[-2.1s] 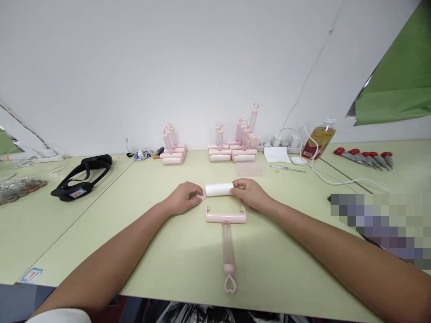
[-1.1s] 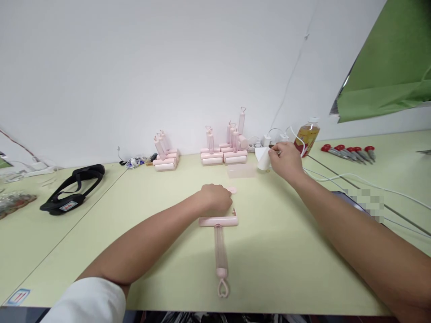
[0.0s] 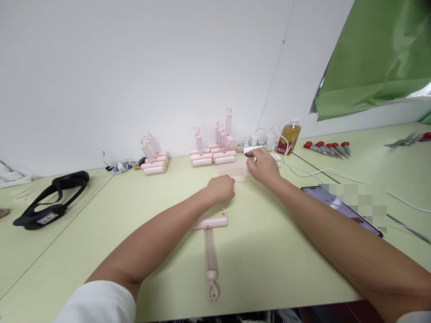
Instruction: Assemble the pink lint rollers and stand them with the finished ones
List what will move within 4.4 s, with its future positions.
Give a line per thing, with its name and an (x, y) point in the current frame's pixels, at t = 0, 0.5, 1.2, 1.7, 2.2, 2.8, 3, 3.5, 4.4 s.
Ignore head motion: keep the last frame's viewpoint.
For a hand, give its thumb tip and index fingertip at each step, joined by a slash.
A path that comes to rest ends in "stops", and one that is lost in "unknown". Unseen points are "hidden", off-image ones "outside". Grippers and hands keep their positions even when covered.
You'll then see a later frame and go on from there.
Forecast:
pink roller frame: (211, 223) (211, 223) (211, 223) (212, 224) (212, 224) (198, 208) (199, 216) (197, 223) (186, 206)
clear handle tube: (210, 250) (210, 250) (210, 250) (211, 251) (212, 252) (211, 211) (211, 216) (213, 219) (217, 197)
left hand: (230, 192)/(233, 189) (203, 218)/(206, 213) (207, 219)/(209, 217) (210, 223)/(210, 220) (210, 223)/(207, 228) (196, 199)/(193, 204) (202, 209)/(203, 212) (201, 222)/(204, 225) (192, 202)/(198, 200)
right hand: (250, 160)/(246, 156) (224, 189)/(227, 191) (242, 179)/(234, 172) (232, 184)/(226, 184) (224, 186)/(224, 184) (210, 221)/(210, 217) (211, 226)/(215, 222) (210, 230)/(213, 227) (217, 204)/(223, 202)

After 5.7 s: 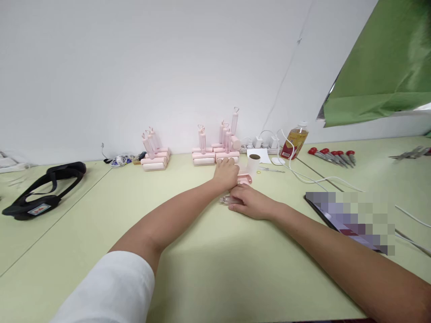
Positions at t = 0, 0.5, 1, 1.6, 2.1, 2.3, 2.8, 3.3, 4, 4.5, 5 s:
clear handle tube: (231, 200) (231, 197) (231, 196) (212, 210) (209, 215) (209, 215) (211, 202) (213, 189) (261, 168) (257, 168) (257, 166)
left hand: (236, 176)/(235, 173) (228, 171)/(228, 174) (224, 174)/(223, 181) (210, 213)/(202, 213) (217, 218)/(211, 217) (220, 218)/(212, 219) (203, 195)/(201, 201) (207, 195)/(200, 191) (215, 210)/(215, 205) (215, 211)/(215, 212) (215, 212)/(216, 213)
right hand: (231, 207)/(235, 206) (231, 203)/(228, 198) (229, 201)/(230, 198) (222, 212)/(222, 212) (217, 212)/(230, 224) (217, 212)/(231, 225) (224, 205)/(241, 213) (221, 206)/(222, 194) (254, 174)/(260, 175) (258, 176)/(256, 172) (252, 175)/(251, 176)

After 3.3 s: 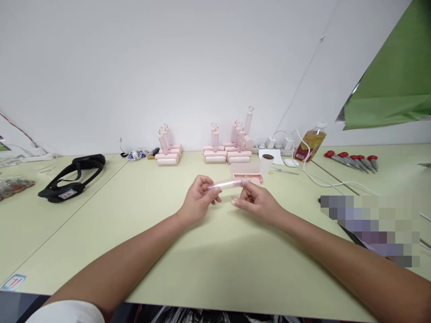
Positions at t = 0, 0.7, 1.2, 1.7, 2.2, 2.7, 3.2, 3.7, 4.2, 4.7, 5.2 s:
clear handle tube: (228, 184) (273, 168) (269, 168) stops
pink heart-shaped handle cap: (234, 201) (234, 201) (234, 201) (234, 201) (257, 178) (266, 179) stops
translucent roller cover: (249, 144) (249, 144) (249, 144) (249, 144) (249, 144) (249, 144) (249, 144) (249, 144) (254, 129) (215, 188) (226, 182)
white adhesive roll: hidden hidden hidden hidden hidden hidden hidden hidden (257, 128) (217, 187) (228, 182)
pink roller frame: hidden hidden hidden hidden hidden hidden hidden hidden (262, 124) (225, 182) (238, 181)
clear handle with pink heart cap: (249, 120) (249, 120) (249, 120) (249, 120) (249, 120) (249, 120) (249, 120) (259, 112) (270, 105) (245, 170) (263, 179)
left hand: (221, 189)/(213, 186) (226, 205)/(226, 202) (226, 207)/(226, 208) (226, 207)/(226, 209) (226, 208)/(226, 210) (225, 208)/(226, 211) (226, 207)/(227, 210) (226, 209)/(228, 212) (227, 208)/(227, 211) (220, 183)/(226, 178) (217, 179)/(210, 170)
right hand: (234, 201)/(233, 191) (266, 174)/(271, 176) (270, 176)/(267, 173) (265, 175)/(263, 175) (260, 173)/(263, 180) (265, 177)/(268, 183) (271, 141)/(269, 144) (243, 116)/(244, 115) (281, 88)/(273, 88) (266, 153)/(269, 143) (257, 175)/(250, 176)

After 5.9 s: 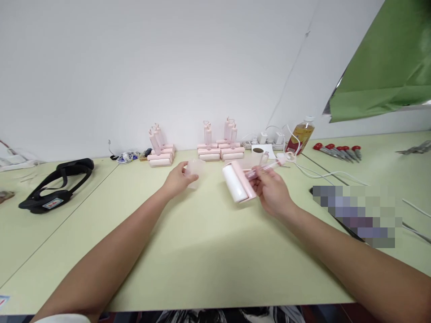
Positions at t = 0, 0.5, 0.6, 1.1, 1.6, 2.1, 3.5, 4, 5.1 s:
translucent roller cover: (195, 173) (210, 170) stops
white adhesive roll: (234, 184) (228, 222) (228, 217) (227, 216) (217, 198) (205, 190) (216, 200) (212, 195) (211, 197)
pink roller frame: (243, 179) (230, 211) (231, 207) (230, 207) (226, 196) (210, 199) (218, 218) (216, 221) (216, 221)
clear handle with pink heart cap: (265, 168) (241, 185) (242, 182) (242, 184) (251, 182) (231, 221) (222, 255) stops
left hand: (199, 176)/(193, 166) (208, 176)/(210, 163) (208, 177)/(210, 163) (212, 176)/(213, 162) (208, 169)/(208, 165) (214, 196)/(214, 182) (222, 204)/(214, 198) (215, 205)/(215, 190) (199, 197)/(204, 192)
right hand: (255, 166)/(253, 172) (235, 194)/(233, 192) (237, 191)/(236, 189) (235, 192)/(234, 190) (235, 190)/(238, 186) (229, 195)/(226, 186) (222, 197)/(235, 200) (224, 193)/(225, 189) (226, 198)/(221, 193)

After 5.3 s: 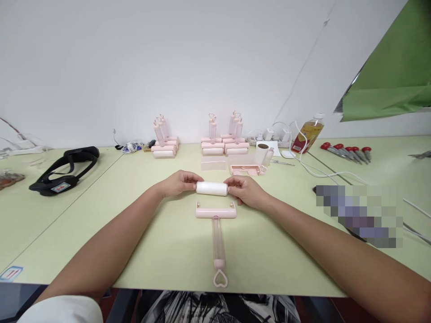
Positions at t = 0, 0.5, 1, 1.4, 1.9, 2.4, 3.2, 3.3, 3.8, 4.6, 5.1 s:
white adhesive roll: (212, 188) (212, 186) (212, 184) (212, 179) (191, 160) (192, 156) stops
pink roller frame: (216, 213) (216, 213) (216, 213) (216, 213) (216, 213) (216, 213) (216, 213) (216, 213) (217, 213) (206, 195) (204, 204)
clear handle with pink heart cap: (218, 246) (218, 246) (218, 246) (218, 246) (218, 246) (218, 246) (218, 246) (218, 246) (218, 249) (225, 198) (225, 201)
round pink end cap: (196, 188) (195, 186) (193, 187) (193, 186) (193, 186) (193, 186) (211, 178) stops
round pink end cap: (228, 188) (228, 186) (230, 189) (231, 189) (231, 189) (231, 188) (220, 177) stops
left hand: (200, 188)/(204, 183) (197, 187)/(200, 182) (194, 192)/(196, 186) (204, 174)/(200, 178) (192, 151)/(191, 152) (194, 175)/(195, 178) (212, 183)/(213, 183) (212, 183)/(213, 184) (218, 215)/(207, 215) (211, 193)/(215, 192) (210, 202)/(215, 199)
right hand: (226, 190)/(223, 187) (230, 187)/(225, 183) (233, 189)/(230, 186) (233, 189)/(230, 186) (233, 188)/(230, 186) (239, 189)/(231, 186) (229, 188)/(216, 183) (228, 188)/(216, 183) (232, 183)/(224, 177) (222, 203)/(219, 199) (220, 210)/(224, 209)

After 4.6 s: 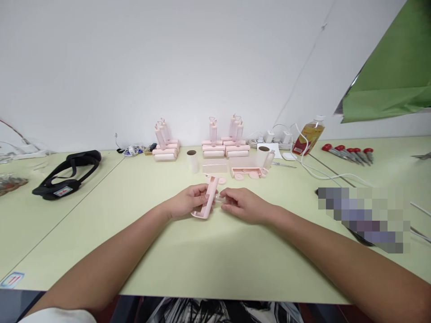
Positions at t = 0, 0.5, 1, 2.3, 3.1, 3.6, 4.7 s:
pink roller frame: (208, 198) (206, 207) (209, 207) (204, 164) (217, 174) (218, 172) (215, 174)
clear handle with pink heart cap: (227, 201) (226, 204) (228, 205) (216, 199) (208, 196) (207, 197) (212, 202)
left hand: (213, 196)/(217, 195) (211, 206)/(217, 203) (213, 200)/(220, 207) (206, 166)/(201, 170) (216, 172)/(213, 174) (213, 165)/(210, 173) (208, 206)/(206, 203)
right hand: (224, 206)/(221, 202) (222, 214)/(226, 212) (220, 209)/(221, 209) (219, 198)/(218, 200) (211, 197)/(214, 199) (212, 196)/(212, 196) (212, 198)/(220, 196)

